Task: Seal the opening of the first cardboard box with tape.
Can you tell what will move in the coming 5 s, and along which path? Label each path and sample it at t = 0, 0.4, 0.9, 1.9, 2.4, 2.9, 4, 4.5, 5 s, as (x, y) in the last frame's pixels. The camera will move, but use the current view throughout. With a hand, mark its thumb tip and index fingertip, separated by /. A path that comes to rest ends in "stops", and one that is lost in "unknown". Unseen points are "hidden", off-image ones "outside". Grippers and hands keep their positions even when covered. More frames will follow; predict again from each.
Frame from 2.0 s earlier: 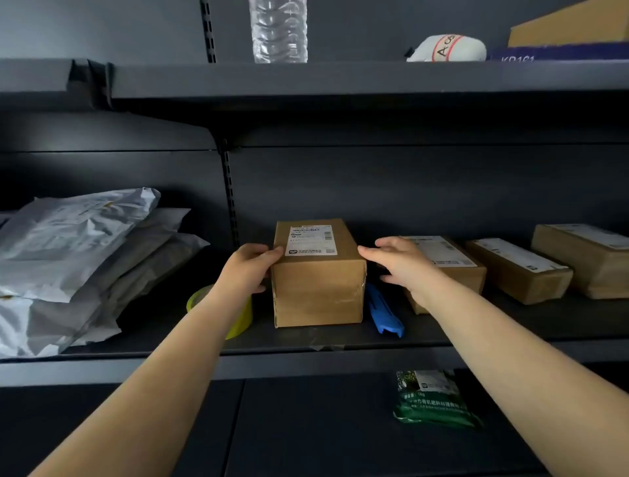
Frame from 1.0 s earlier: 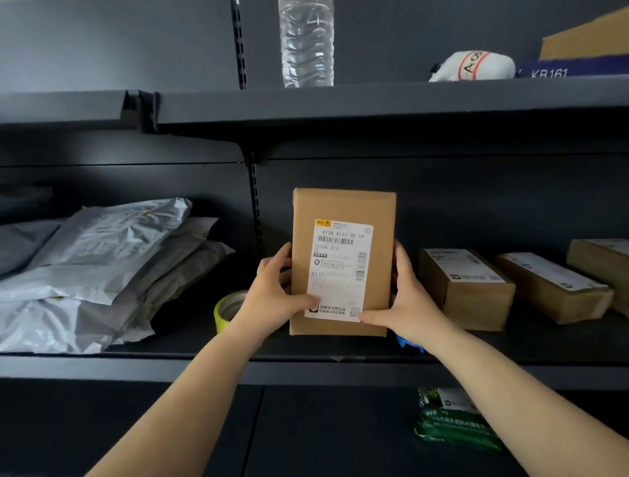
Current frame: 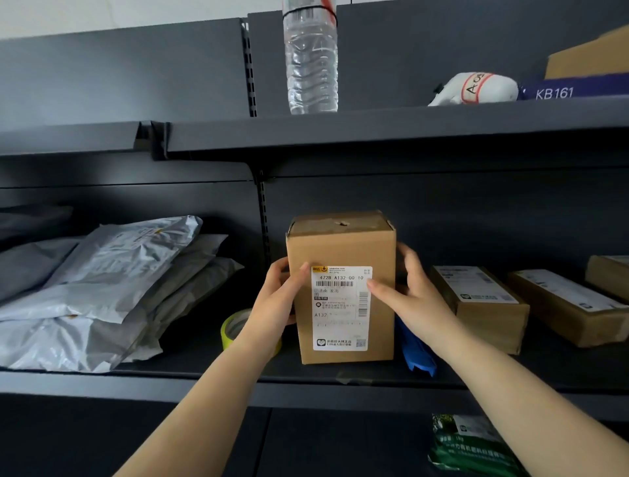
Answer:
yellowish roll of clear tape: (241, 332) (241, 332) (239, 309) hidden hidden hidden (245, 204) (234, 233) (246, 255)
left hand: (309, 263)/(303, 254) (277, 284)/(273, 271) (262, 317)/(258, 307) (306, 280)/(299, 270) (317, 265)/(298, 266) (301, 258)/(278, 256) (271, 192)/(257, 207) (271, 222)/(251, 239) (283, 238)/(277, 249)
right hand: (363, 280)/(385, 238) (384, 257)/(412, 218) (380, 249)/(407, 214) (326, 209)/(314, 204) (341, 185)/(325, 204) (316, 199)/(312, 213) (398, 198)/(401, 204) (390, 224)/(393, 228) (400, 233)/(397, 239)

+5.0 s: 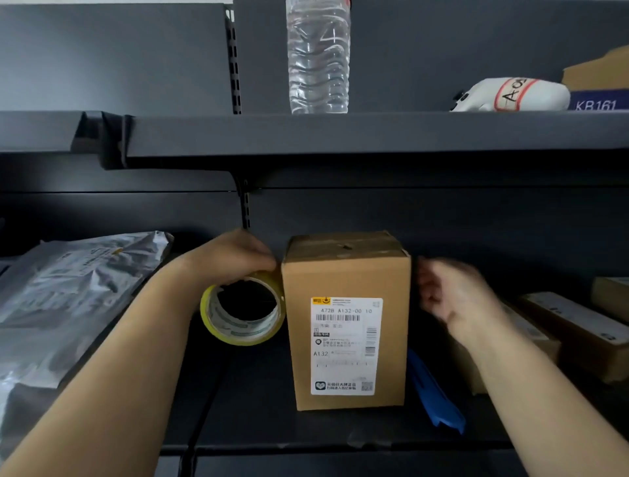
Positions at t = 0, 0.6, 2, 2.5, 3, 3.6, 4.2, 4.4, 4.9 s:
brown cardboard box with white label: (347, 323) (353, 321) (343, 309) stops
yellowish roll of clear tape: (243, 307) (245, 306) (279, 316) (278, 315) (280, 314) stops
blue utility knife: (433, 392) (433, 392) (419, 299) (387, 310) (387, 336) (390, 365) (437, 360) (467, 392) (439, 409)
left hand: (276, 264)/(269, 277) (276, 267)/(269, 275) (302, 260)/(310, 265) (301, 261)/(310, 265) (306, 259)/(313, 265) (304, 260)/(311, 266) (305, 256)/(312, 263) (304, 256)/(309, 263) (305, 262)/(313, 264)
right hand: (416, 258)/(413, 265) (373, 266)/(366, 227) (369, 295)/(354, 215) (347, 297)/(330, 266) (336, 293)/(330, 261) (316, 288)/(299, 266) (378, 314)/(369, 258) (433, 349)/(443, 326) (334, 221)/(352, 187)

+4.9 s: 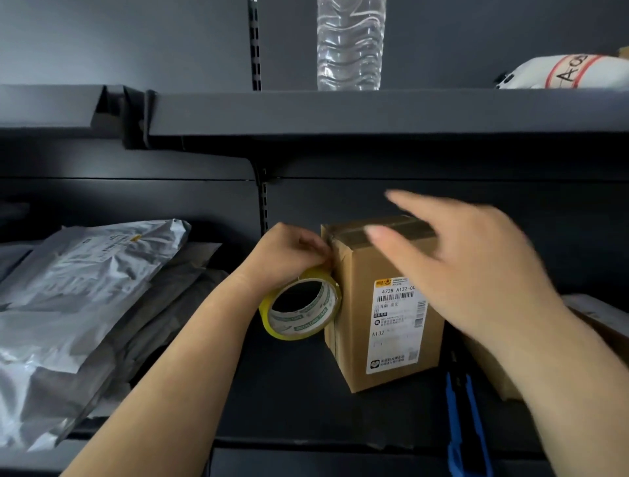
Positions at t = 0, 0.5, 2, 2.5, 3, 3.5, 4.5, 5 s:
yellowish roll of clear tape: (300, 304) (268, 291) (296, 320) (307, 298) (333, 261) (293, 242) (270, 283) (284, 285)
left hand: (326, 255)/(335, 257) (308, 258)/(314, 262) (338, 287)/(343, 298) (352, 244)/(374, 248) (339, 237)/(333, 238) (299, 198)/(270, 238) (310, 255)/(292, 264) (316, 262)/(297, 266)
right hand: (368, 210)/(384, 175) (335, 243)/(341, 245) (423, 268)/(426, 222) (334, 253)/(340, 278) (360, 201)/(370, 230) (421, 183)/(437, 198) (431, 237)/(439, 251) (350, 280)/(330, 213)

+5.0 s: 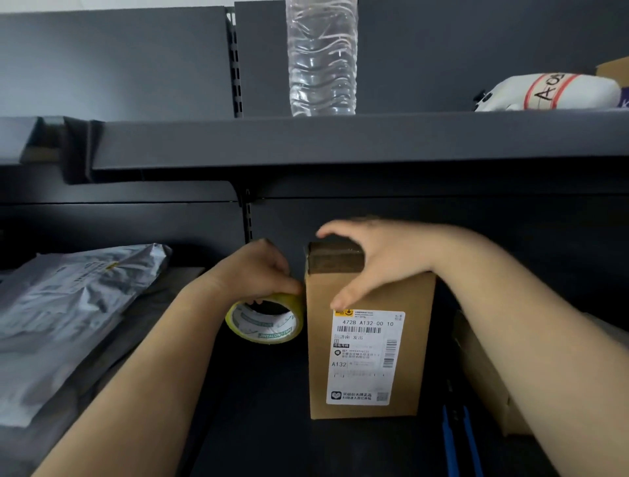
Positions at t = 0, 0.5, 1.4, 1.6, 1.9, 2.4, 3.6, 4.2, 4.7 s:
brown cardboard box with white label: (368, 331) (362, 328) (358, 334) (356, 340) (358, 343) (368, 357) (343, 344) (350, 324) (378, 326)
yellowish roll of clear tape: (265, 315) (263, 320) (200, 303) (191, 319) (220, 337) (237, 342) (223, 314) (204, 319) (260, 297)
left hand: (300, 289)/(279, 294) (306, 290)/(280, 300) (232, 272)/(201, 286) (248, 296)/(206, 299) (278, 312)/(241, 319) (296, 311)/(260, 324) (224, 279)/(213, 302) (259, 274)/(211, 300) (310, 261)/(273, 278)
right hand: (331, 311)/(312, 237) (309, 312)/(288, 228) (410, 322)/(389, 241) (414, 334)/(400, 258) (423, 348)/(408, 275) (332, 365)/(319, 271) (314, 353)/(282, 242) (375, 305)/(355, 215) (416, 303)/(393, 228)

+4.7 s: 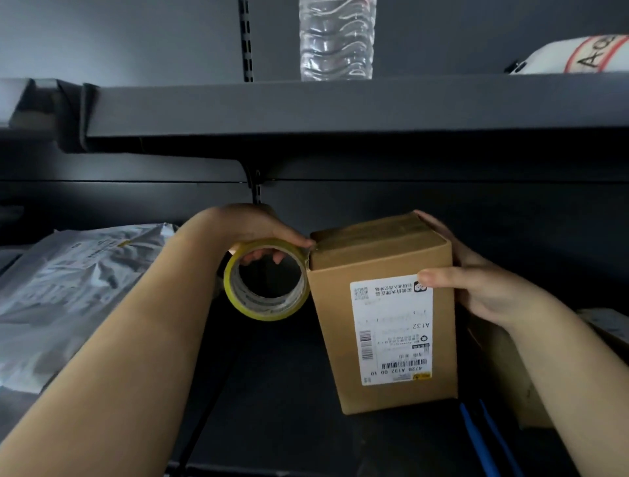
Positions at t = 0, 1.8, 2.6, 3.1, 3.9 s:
brown cardboard box with white label: (385, 313) (395, 335) (361, 355) (349, 301) (392, 299)
yellowish roll of clear tape: (266, 279) (191, 340) (223, 353) (209, 283) (279, 300)
left hand: (318, 244)/(279, 260) (249, 310)/(215, 314) (279, 330)/(245, 331) (212, 247)/(193, 280) (331, 255)/(287, 283)
right hand: (428, 291)/(406, 212) (468, 321)/(426, 241) (281, 366)/(258, 271) (345, 300)/(308, 206) (422, 260)/(403, 211)

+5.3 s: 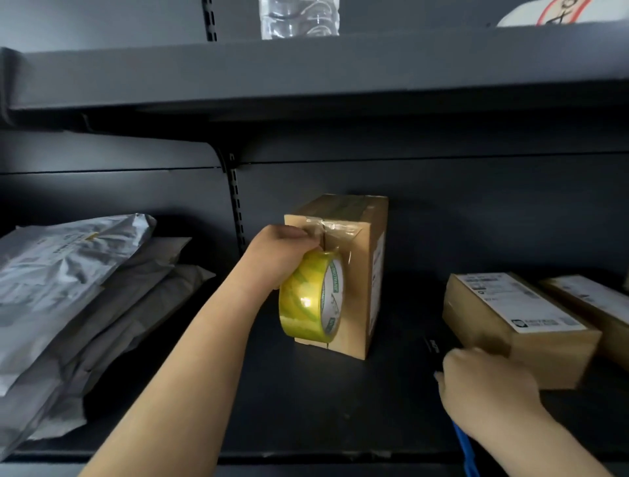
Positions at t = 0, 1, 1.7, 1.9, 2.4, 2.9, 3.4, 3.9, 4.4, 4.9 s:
brown cardboard box with white label: (344, 275) (344, 275) (344, 275) (344, 275) (342, 273) (338, 287) (357, 299) (352, 293) (361, 312) (353, 337)
yellowish roll of clear tape: (312, 295) (312, 294) (310, 293) (310, 292) (249, 341) (209, 346) (219, 353) (219, 353) (219, 353) (221, 347)
blue utility knife: (460, 423) (401, 253) (425, 384) (439, 398) stops
left hand: (321, 233)/(325, 249) (319, 237)/(324, 245) (320, 235)/(323, 242) (321, 234)/(324, 241) (279, 280)/(278, 291) (274, 323)/(273, 299) (344, 215)/(353, 217) (341, 292)/(309, 256) (315, 277)/(303, 322) (254, 354)/(238, 362)
right hand: (439, 368)/(440, 375) (384, 228)/(342, 211) (404, 316)/(413, 310) (350, 200)/(348, 167) (311, 215)/(313, 195) (346, 201)/(344, 182) (338, 219)/(332, 230) (372, 303)/(368, 292) (380, 289)/(413, 335) (371, 394)/(365, 302)

